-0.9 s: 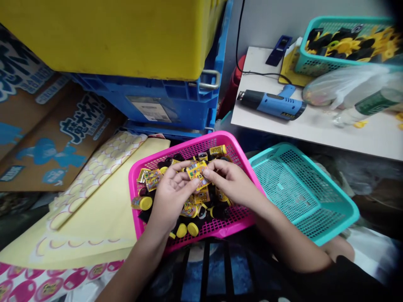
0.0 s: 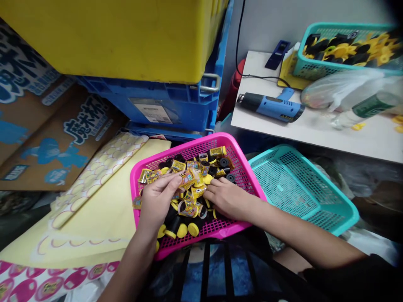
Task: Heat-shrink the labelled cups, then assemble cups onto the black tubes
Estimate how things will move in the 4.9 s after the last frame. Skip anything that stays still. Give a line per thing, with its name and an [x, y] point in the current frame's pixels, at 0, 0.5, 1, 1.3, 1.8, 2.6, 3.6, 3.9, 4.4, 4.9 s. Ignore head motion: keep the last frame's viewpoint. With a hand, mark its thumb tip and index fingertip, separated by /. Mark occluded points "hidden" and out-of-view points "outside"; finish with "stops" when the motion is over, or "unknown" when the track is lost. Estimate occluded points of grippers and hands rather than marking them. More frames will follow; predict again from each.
yellow printed label sleeve: [186, 178] [193, 183] [188, 183] [187, 190] [189, 192] [191, 158] hidden hidden hidden hidden
black tube with yellow cap: hidden [215, 172] [203, 179] [195, 189] [196, 190] [194, 158] hidden hidden hidden hidden
yellow printed label sleeve: hidden hidden hidden hidden hidden [200, 196] [201, 175] [199, 169] [189, 181] [198, 188]
black tube with yellow cap: hidden hidden hidden hidden hidden hidden hidden [233, 197] [234, 186] [214, 182]
left hand: [181, 177]/[181, 174] [186, 182]/[188, 177] [192, 185]/[192, 175] [197, 195]/[196, 183] [199, 193]/[196, 181] [192, 179]/[194, 176] [204, 180]/[196, 155] [200, 171]/[190, 160] [185, 180]/[185, 177] [196, 188]/[197, 178]
right hand: [210, 199]/[207, 199] [222, 179]/[223, 164] [208, 189]/[206, 173] [203, 188]/[197, 178] [203, 179]/[193, 177] [202, 197]/[207, 199] [202, 175]/[206, 178] [216, 160]/[217, 169] [232, 188]/[226, 176] [217, 179]/[214, 174]

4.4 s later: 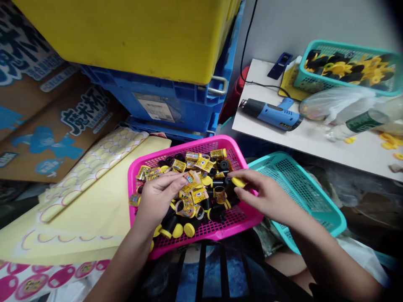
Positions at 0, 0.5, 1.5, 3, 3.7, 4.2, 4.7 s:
yellow printed label sleeve: [191, 180] [200, 188] [197, 191] [192, 164] [192, 164] hidden hidden
black tube with yellow cap: [235, 188] [218, 182] [205, 191] [195, 165] [195, 165] hidden hidden
yellow printed label sleeve: hidden hidden hidden [213, 197] [203, 187] [219, 166] [213, 184]
left hand: [186, 179]/[186, 176] [197, 187]/[199, 178] [208, 196]/[205, 183] [179, 173]/[182, 168] [201, 185]/[196, 173] [192, 167]/[187, 156] [214, 189]/[209, 157]
right hand: [231, 190]/[226, 178] [220, 180]/[215, 175] [212, 184]/[197, 179] [215, 188]/[216, 194] [213, 184]/[214, 180] [226, 163]/[223, 169] [210, 181]/[213, 161]

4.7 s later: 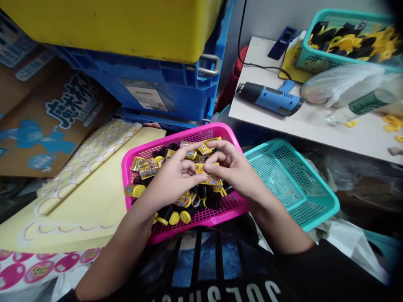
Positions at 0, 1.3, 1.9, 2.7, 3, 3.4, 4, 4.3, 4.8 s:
yellow printed label sleeve: [207, 173] [184, 171] [184, 177] [164, 174] hidden hidden hidden hidden hidden
black tube with yellow cap: hidden [202, 169] [192, 175] [169, 173] hidden hidden hidden hidden hidden
black tube with yellow cap: hidden hidden hidden hidden hidden hidden [231, 169] [214, 173] [207, 175]
left hand: [207, 177]/[202, 145] [178, 170]/[178, 164] [191, 182]/[193, 170] [172, 174]/[173, 168] [170, 172]/[175, 164] [184, 166]/[185, 166] [176, 177]/[182, 186] [181, 183]/[190, 195] [179, 175]/[187, 184]
right hand: [203, 169]/[206, 149] [208, 170]/[206, 162] [196, 183]/[198, 168] [223, 178]/[224, 180] [227, 182]/[220, 176] [225, 189]/[225, 190] [227, 158]/[215, 164] [196, 166]/[192, 171] [188, 172]/[194, 176]

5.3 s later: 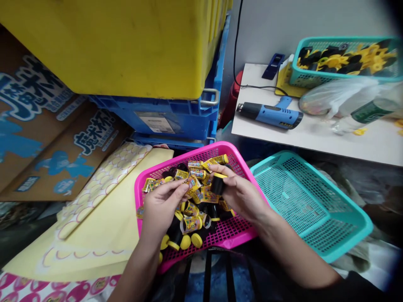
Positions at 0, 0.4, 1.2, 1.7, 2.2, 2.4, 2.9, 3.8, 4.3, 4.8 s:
yellow printed label sleeve: [191, 185] [196, 188] [196, 191] [196, 191] [194, 192] [194, 195] [182, 187] [159, 190] [159, 190] hidden
black tube with yellow cap: [218, 183] [221, 182] [222, 174] [215, 185] [204, 190] [202, 193] [187, 185] [162, 189] [162, 189] hidden
yellow printed label sleeve: hidden hidden hidden hidden hidden hidden hidden [212, 193] [208, 200] [209, 202]
black tube with yellow cap: hidden hidden hidden hidden hidden hidden hidden [234, 215] [247, 196] [227, 199]
left hand: [188, 184]/[187, 181] [191, 188]/[190, 182] [188, 187]/[187, 183] [190, 185]/[190, 179] [201, 194]/[198, 182] [205, 198]/[201, 185] [192, 190]/[186, 176] [211, 200]/[209, 201] [202, 198]/[205, 203] [196, 197]/[209, 202]
right hand: [222, 178]/[211, 170] [226, 174]/[217, 174] [230, 174]/[221, 164] [217, 190]/[212, 177] [216, 182]/[203, 175] [213, 185]/[196, 182] [236, 167]/[223, 170] [234, 226]/[231, 213] [239, 180]/[235, 189] [209, 194]/[209, 197]

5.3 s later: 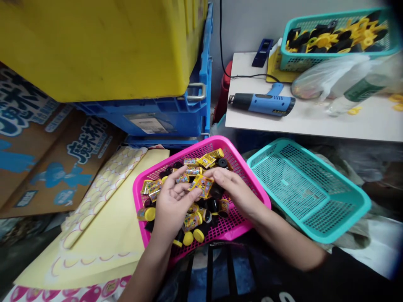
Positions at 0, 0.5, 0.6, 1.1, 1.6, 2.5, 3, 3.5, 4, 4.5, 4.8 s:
yellow printed label sleeve: [202, 186] [193, 183] [196, 185] [196, 190] [187, 193] hidden hidden hidden hidden hidden hidden
black tube with yellow cap: [217, 189] [219, 176] [221, 170] [210, 183] [201, 189] hidden hidden hidden hidden hidden hidden
yellow printed label sleeve: hidden hidden hidden hidden hidden [209, 191] [209, 191] [208, 199] [209, 186] [201, 187] [197, 188]
black tube with yellow cap: hidden hidden hidden hidden hidden hidden hidden [245, 183] [228, 191] [224, 190] [221, 173]
left hand: [200, 189]/[185, 167] [190, 185]/[189, 182] [191, 187]/[190, 183] [192, 191]/[193, 182] [198, 196]/[194, 184] unknown
right hand: [207, 175]/[207, 182] [223, 177]/[214, 165] [225, 174]/[219, 162] [214, 187]/[212, 176] [202, 201]/[202, 184] [225, 173]/[220, 177] [227, 190]/[228, 192] [244, 177]/[233, 180] [209, 188]/[218, 195] [209, 184]/[213, 191] [225, 178]/[219, 165]

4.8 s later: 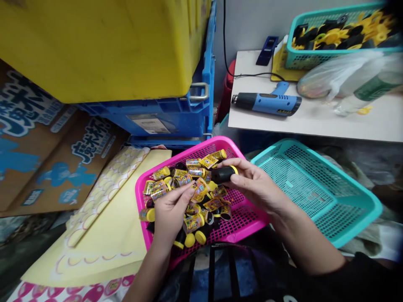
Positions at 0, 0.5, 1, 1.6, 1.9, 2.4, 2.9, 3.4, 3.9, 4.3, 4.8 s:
pink plastic basket: [201, 201] [201, 201] [201, 201] [201, 201] [203, 199] [200, 185] [204, 180] stops
yellow printed label sleeve: [199, 190] [205, 194] [191, 185] [180, 182] [260, 174] [289, 146] stops
black tube with yellow cap: [224, 174] [216, 188] [199, 183] [186, 183] [263, 170] [290, 146] stops
labelled tube with yellow cap: hidden hidden hidden hidden hidden hidden hidden [291, 167] [296, 167] [299, 167] [304, 167]
labelled tube with yellow cap: hidden hidden hidden hidden hidden hidden hidden [224, 139] [248, 137] hidden hidden
left hand: [192, 189]/[193, 183] [201, 193]/[203, 184] [205, 190]/[200, 177] [169, 181]/[176, 168] [144, 174]/[148, 170] [154, 156]/[156, 152] [189, 174]/[190, 170] [268, 169]/[267, 164] [217, 149]/[223, 141] [249, 157]/[243, 157] [223, 146]/[215, 129]
right hand: [228, 180]/[222, 166] [217, 198]/[215, 182] [206, 177]/[194, 176] [194, 194]/[196, 173] [268, 173]/[263, 160] [288, 153]/[297, 147] [200, 161]/[194, 155] [265, 137]/[265, 134] [246, 143]/[254, 140] [264, 144]/[261, 141] [219, 139]/[214, 135]

